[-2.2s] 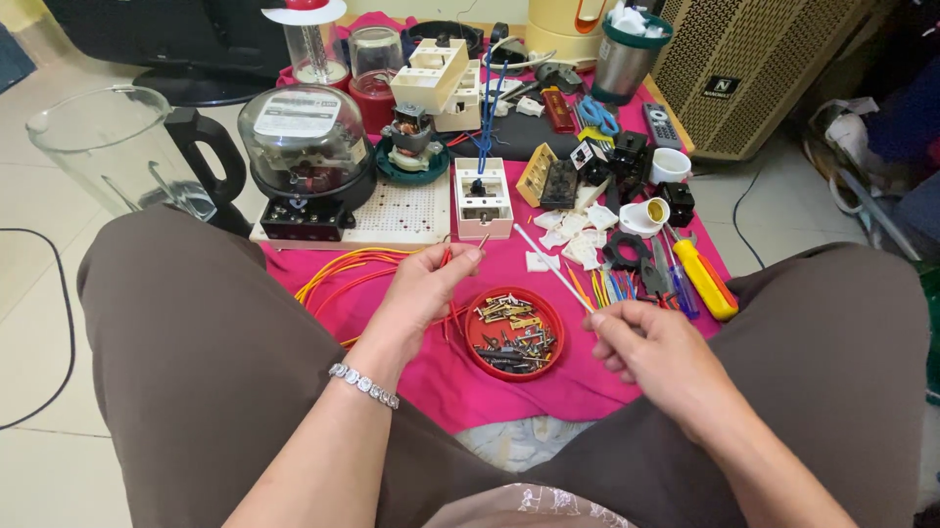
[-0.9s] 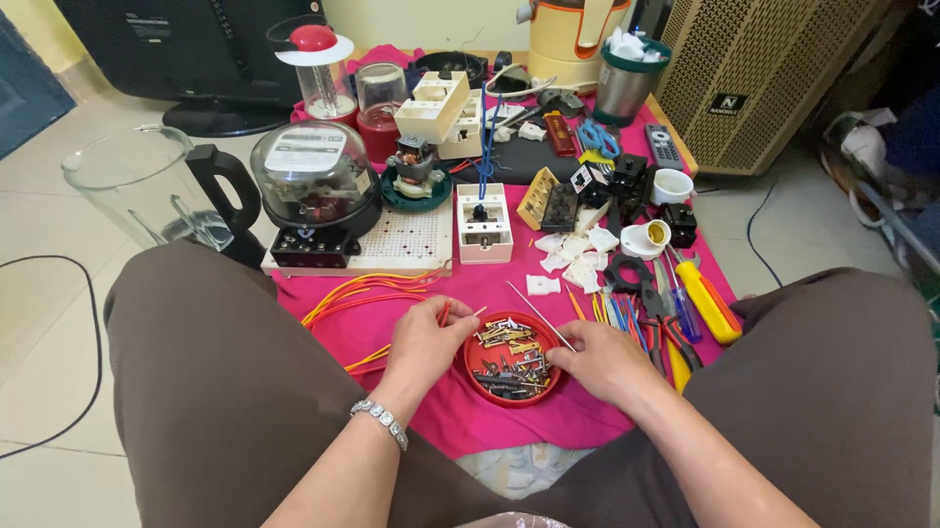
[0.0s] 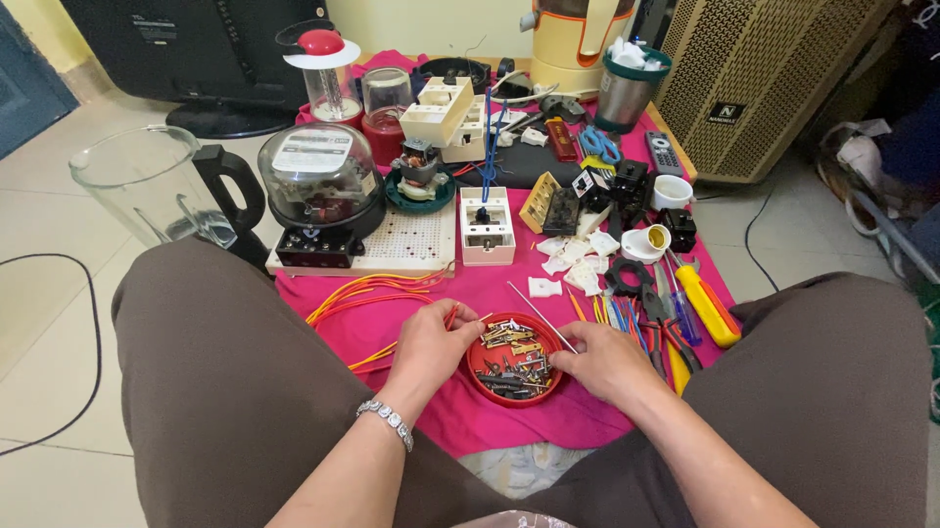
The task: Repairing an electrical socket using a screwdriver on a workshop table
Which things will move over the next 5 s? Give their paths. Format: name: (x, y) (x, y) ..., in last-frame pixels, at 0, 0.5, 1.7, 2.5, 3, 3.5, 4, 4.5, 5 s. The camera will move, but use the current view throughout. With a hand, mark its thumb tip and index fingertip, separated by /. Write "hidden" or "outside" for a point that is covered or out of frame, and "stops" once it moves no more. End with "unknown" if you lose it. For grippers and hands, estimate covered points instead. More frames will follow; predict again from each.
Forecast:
long red-handled screwdriver: (566, 342) (565, 343) (568, 343) (569, 346) (568, 346) (569, 346) (571, 337) (580, 326) (554, 340)
bundle of red and yellow wires: (361, 304) (361, 304) (360, 307) (362, 315) (344, 316) (350, 312) (336, 299) (332, 300) (327, 311)
round red dish of screws: (514, 358) (513, 360) (514, 358) (516, 360) (514, 362) (515, 361) (520, 354) (527, 336) (503, 348)
left hand: (481, 331)/(476, 325) (481, 331)/(477, 325) (475, 316)/(470, 310) (485, 311)/(460, 264) (453, 318)/(441, 316) (442, 383)/(419, 335) (363, 330)/(370, 327) (387, 339)/(360, 325) (426, 324)/(410, 305)
right hand: (556, 359)/(556, 338) (555, 361)/(555, 338) (556, 357)/(557, 336) (554, 359)/(556, 337) (549, 358)/(553, 340) (552, 355)/(555, 341) (567, 346)/(561, 335) (572, 338)/(568, 321) (546, 349)/(546, 335)

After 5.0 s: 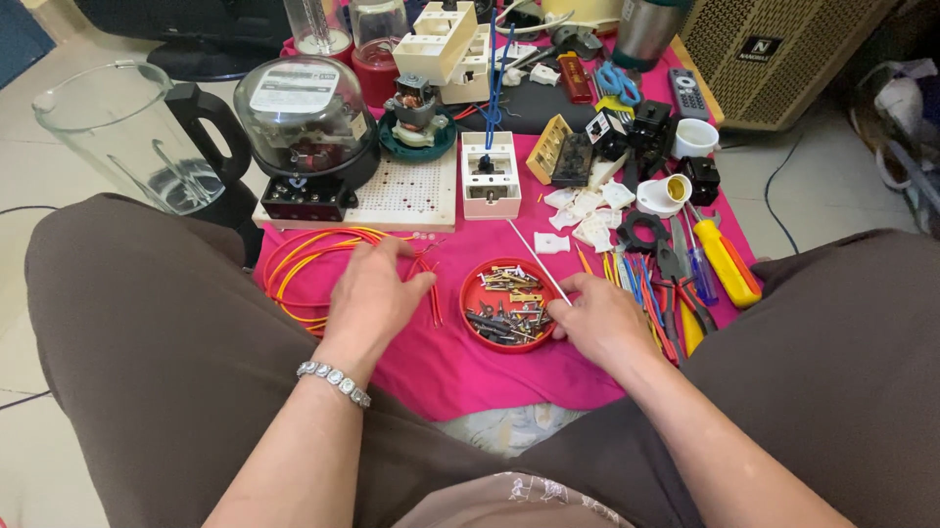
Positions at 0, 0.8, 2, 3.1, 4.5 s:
long red-handled screwdriver: (564, 298) (529, 220) (523, 253) (561, 282) (577, 356)
cream socket box with blue wires: (489, 175) (489, 175) (464, 229) (414, 197) (489, 210)
small orange tester screwdriver: (583, 261) (583, 261) hidden (582, 254) (555, 295)
white socket cover frame: hidden hidden (431, 246) (412, 213) (489, 226)
left hand: (428, 280)/(410, 260) (468, 272)/(461, 256) (408, 182)/(406, 202) (357, 179)/(362, 202) (467, 217)/(419, 207)
right hand: (555, 308)/(555, 293) (536, 224)/(533, 213) (517, 259)/(511, 245) (569, 293)/(561, 275) (548, 202)/(519, 230)

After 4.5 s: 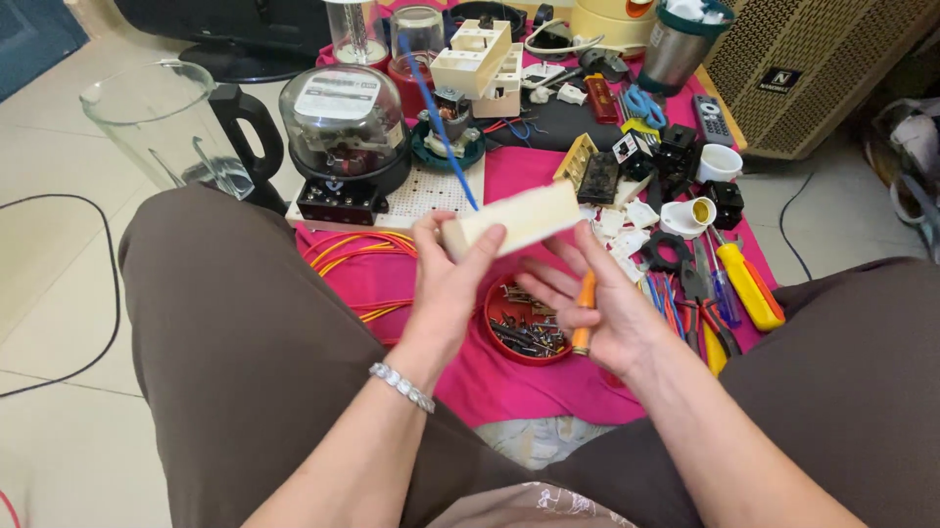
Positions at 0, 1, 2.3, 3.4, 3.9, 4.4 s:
cream socket box with blue wires: (511, 223) (573, 205) (512, 215) (504, 260) (462, 229) (487, 230)
small orange tester screwdriver: (585, 308) (591, 300) (598, 305) (584, 298) (552, 305) (577, 353)
white socket cover frame: (520, 238) (621, 200) (537, 208) (529, 261) (491, 224) (520, 229)
left hand: (501, 228)/(451, 216) (557, 262)/(507, 243) (552, 248)/(461, 156) (542, 235)/(478, 223) (487, 199)/(432, 193) (529, 209)/(455, 186)
right hand: (581, 217)/(545, 244) (577, 216)/(574, 216) (589, 222)/(548, 274) (562, 235)/(552, 241) (539, 293)/(535, 259) (548, 310)/(540, 274)

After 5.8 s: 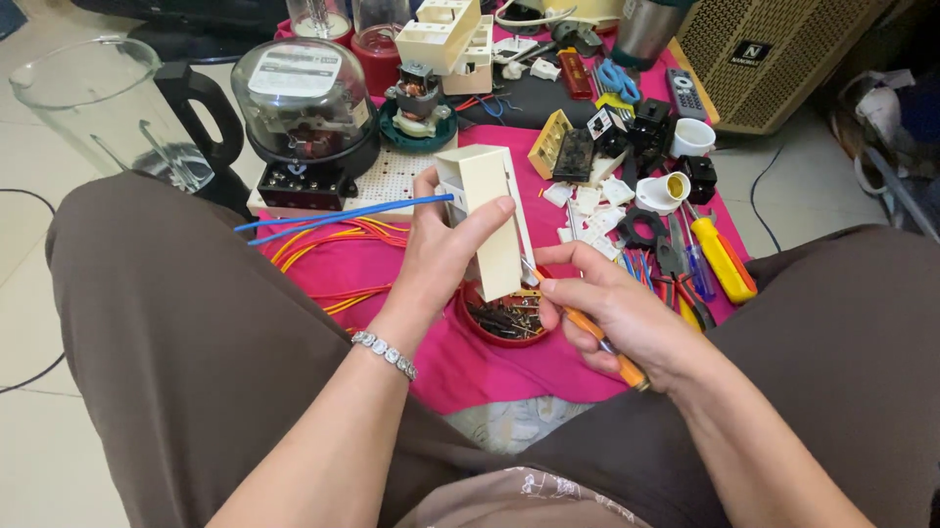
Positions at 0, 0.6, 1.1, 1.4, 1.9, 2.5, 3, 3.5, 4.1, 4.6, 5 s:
long red-handled screwdriver: (573, 232) (573, 232) (573, 232) (573, 232) (573, 232) (573, 232) (573, 232) (573, 232) (573, 232) (573, 232) (589, 293)
cream socket box with blue wires: (485, 220) (483, 218) (492, 215) (497, 213) (484, 216) (476, 203) (470, 185) (471, 184) (498, 178) (463, 207) (473, 214)
small orange tester screwdriver: (589, 329) (566, 276) (568, 282) (571, 287) (580, 280) (603, 272) (609, 175) (607, 127) (631, 237) (585, 288) (568, 291)
white socket cover frame: (519, 214) (514, 207) (531, 210) (526, 209) (518, 208) (525, 187) (583, 98) (576, 84) (584, 89) stops
left hand: (516, 204)/(457, 172) (522, 201)/(444, 165) (539, 226)/(455, 151) (540, 242)/(458, 159) (520, 215)/(436, 165) (493, 174)/(448, 163) (484, 150)/(451, 154) (469, 159)/(456, 155) (454, 147)/(506, 156) (480, 186)/(452, 169) (512, 223)/(471, 182)
right hand: (545, 286)/(529, 260) (532, 222)/(525, 185) (538, 220)/(534, 186) (545, 221)/(546, 191) (531, 226)/(545, 192) (565, 228)/(566, 225) (607, 126)/(606, 138) (602, 114)/(606, 104) (612, 224)/(624, 205) (576, 284)/(578, 260) (579, 302)/(594, 288)

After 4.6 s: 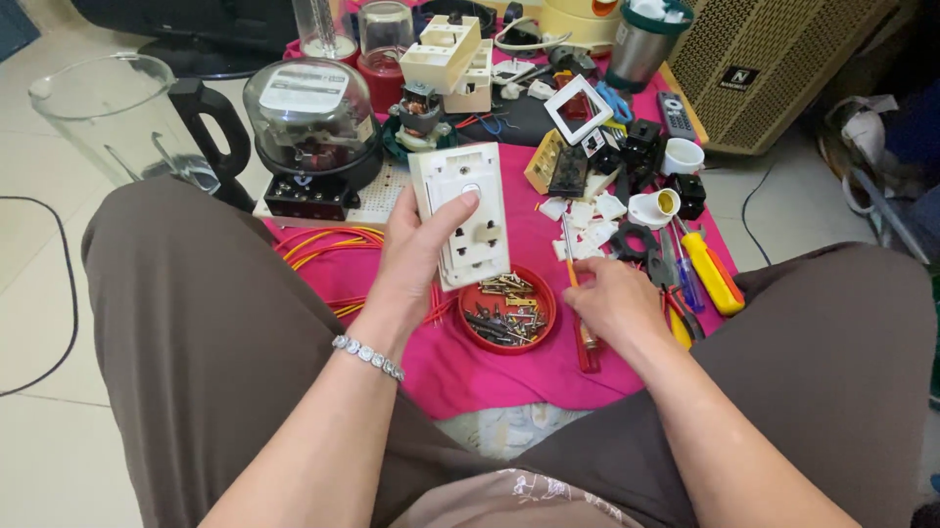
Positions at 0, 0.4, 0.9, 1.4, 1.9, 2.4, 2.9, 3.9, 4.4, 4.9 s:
long red-handled screwdriver: (582, 326) (577, 297) (610, 267) (590, 337) (572, 327) (571, 327) (573, 327) (557, 323) (578, 335) (571, 323)
cream socket box with blue wires: (461, 214) (471, 221) (463, 217) (498, 210) (496, 217) (501, 216) stops
left hand: (477, 194)/(451, 178) (507, 231)/(469, 191) (488, 221)/(452, 190) (509, 235)/(491, 177) (501, 239)/(485, 193) (503, 236)/(492, 179) (504, 234)/(493, 178) (502, 234)/(494, 182) (502, 242)/(496, 200) (506, 241)/(491, 210)
right hand: (570, 291)/(572, 269) (572, 309)/(588, 296) (624, 279)/(615, 278) (592, 359)/(583, 334) (582, 343)/(565, 325) (579, 338)/(563, 323) (579, 338)/(561, 324) (559, 335)/(554, 307) (606, 337)/(561, 317) (581, 339)/(561, 309)

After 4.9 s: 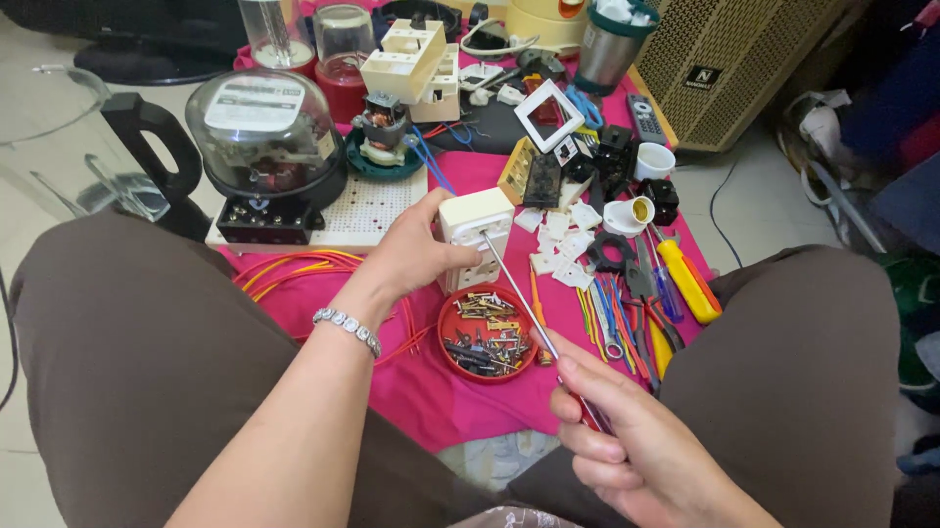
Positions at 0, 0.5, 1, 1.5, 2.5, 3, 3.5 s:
long red-handled screwdriver: (549, 346) (556, 320) (552, 358) (549, 366) (550, 341) (557, 355) (563, 361)
right hand: (561, 366)/(538, 332) (570, 368)/(560, 310) (574, 369)/(543, 338) (570, 375)/(530, 354) (552, 359)/(546, 351) (553, 339)/(528, 360) (554, 386)/(541, 324)

